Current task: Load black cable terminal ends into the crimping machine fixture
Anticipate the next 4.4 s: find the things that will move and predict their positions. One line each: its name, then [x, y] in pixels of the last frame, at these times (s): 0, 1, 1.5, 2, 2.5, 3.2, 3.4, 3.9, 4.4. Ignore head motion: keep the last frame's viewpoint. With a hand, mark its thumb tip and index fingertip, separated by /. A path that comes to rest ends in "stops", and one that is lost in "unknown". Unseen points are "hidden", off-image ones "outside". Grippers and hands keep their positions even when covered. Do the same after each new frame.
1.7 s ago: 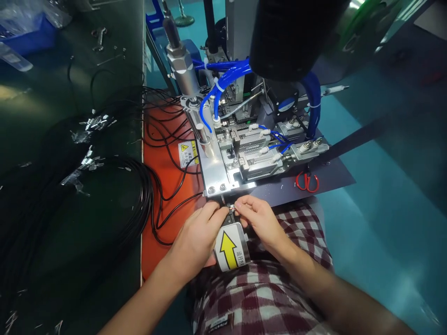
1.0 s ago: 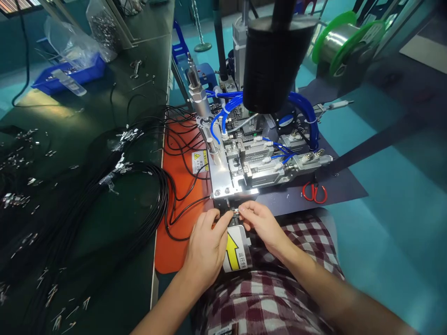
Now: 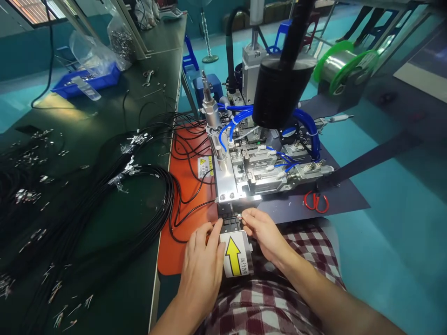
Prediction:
black cable with stripped ends: [174, 236] [195, 213] stops
black cable with stripped ends: hidden hidden hidden [142, 242] [202, 225] [228, 227] [204, 265] [175, 251] [178, 241]
left hand: [219, 243]/[222, 221] [210, 236]/[208, 213] [189, 245]/[197, 229] [149, 248]/[151, 240] [164, 219]/[147, 200] [158, 215]/[169, 197] [190, 239]/[192, 216] [231, 266]/[241, 246] [240, 245]/[247, 248]
right hand: [240, 211]/[246, 221] [253, 212]/[250, 221] unknown

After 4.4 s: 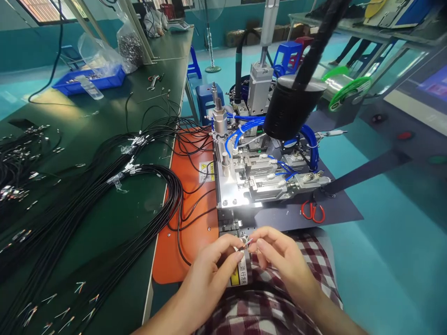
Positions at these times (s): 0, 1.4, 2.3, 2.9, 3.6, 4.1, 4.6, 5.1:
left hand: [243, 253]/[249, 256] [244, 241]/[242, 246] [247, 243]/[243, 243] [238, 235]/[237, 249] [246, 244]/[243, 251] [246, 245]/[243, 250] [254, 257]/[254, 259] [249, 249]/[245, 256]
right hand: [253, 240]/[250, 245] [252, 247]/[245, 233] [243, 242]/[247, 252] [237, 248]/[241, 261] [252, 238]/[251, 242] [252, 242]/[251, 244] [259, 249]/[261, 260] [254, 239]/[257, 248]

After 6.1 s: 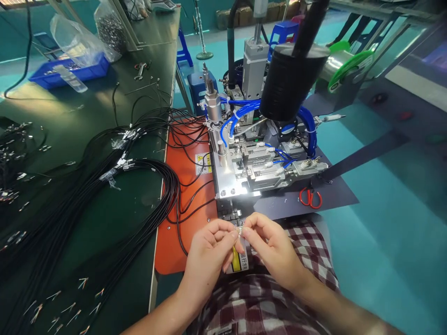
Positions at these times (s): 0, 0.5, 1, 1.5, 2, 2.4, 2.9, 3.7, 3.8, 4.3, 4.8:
black cable with stripped ends: [179, 235] [178, 238] [181, 233] [170, 237] stops
left hand: [240, 229]/[237, 235] [239, 229]/[236, 236] [238, 225]/[235, 231] [233, 220]/[239, 224] [226, 219]/[235, 216] [225, 220]/[235, 216] stops
right hand: [242, 229]/[246, 239] [241, 229]/[241, 234] [242, 226]/[247, 236] [242, 216]/[248, 225] [242, 207]/[248, 217] [241, 208]/[247, 217] [243, 208]/[247, 216] [244, 211]/[246, 217] [245, 212]/[246, 218] [244, 212]/[246, 218] [242, 208]/[242, 214]

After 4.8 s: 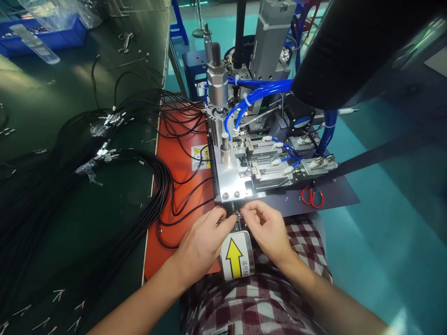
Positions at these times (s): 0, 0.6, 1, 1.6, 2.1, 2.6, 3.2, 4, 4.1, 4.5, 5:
right hand: [243, 210]/[243, 216] [247, 213]/[246, 219] [247, 212]/[246, 218] [246, 211]/[246, 218] [244, 209]/[246, 218] [247, 210]/[245, 213] [245, 210]/[245, 217] [247, 219]/[246, 226] [250, 218]/[248, 224] [245, 212]/[248, 220] [242, 207]/[246, 220]

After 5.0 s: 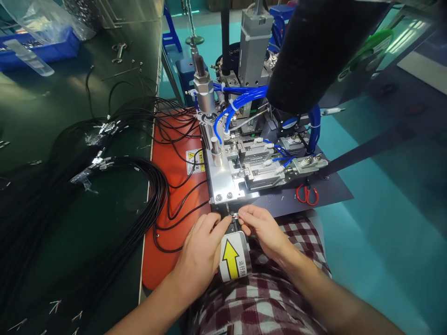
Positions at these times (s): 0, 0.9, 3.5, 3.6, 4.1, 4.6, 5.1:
black cable with stripped ends: [156, 245] [156, 244] [185, 213] stops
black cable with stripped ends: hidden hidden [125, 252] [128, 256] [171, 237] [182, 249] [163, 242]
left hand: [220, 233]/[231, 219] [220, 233]/[233, 218] [130, 257]/[122, 261] [137, 273]/[124, 274] [135, 238]/[131, 216] [115, 229]/[142, 210] [217, 272]/[225, 266]
right hand: [237, 209]/[241, 221] [238, 207]/[241, 218] [210, 289]/[204, 286] [179, 283]/[157, 261] [229, 273]/[211, 279] [248, 281]/[237, 287] [243, 255]/[246, 252]

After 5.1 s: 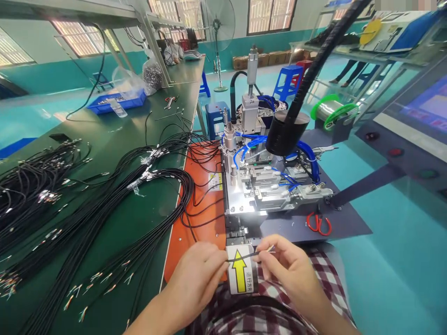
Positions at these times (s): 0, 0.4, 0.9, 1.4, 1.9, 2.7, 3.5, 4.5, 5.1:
left hand: [230, 266]/[236, 265] [251, 252]/[258, 251] [250, 240]/[254, 235] [249, 240]/[252, 234] [247, 239]/[249, 232] [246, 238]/[246, 230] [247, 235]/[244, 239] [249, 231]/[245, 237] [251, 235]/[248, 238]
right hand: [251, 251]/[254, 255] [263, 243]/[254, 247] [261, 231]/[258, 239] [257, 234]/[255, 242] [262, 245]/[255, 239] [261, 250]/[250, 242] [248, 232]/[251, 244] [248, 232]/[252, 243] [254, 235]/[255, 242]

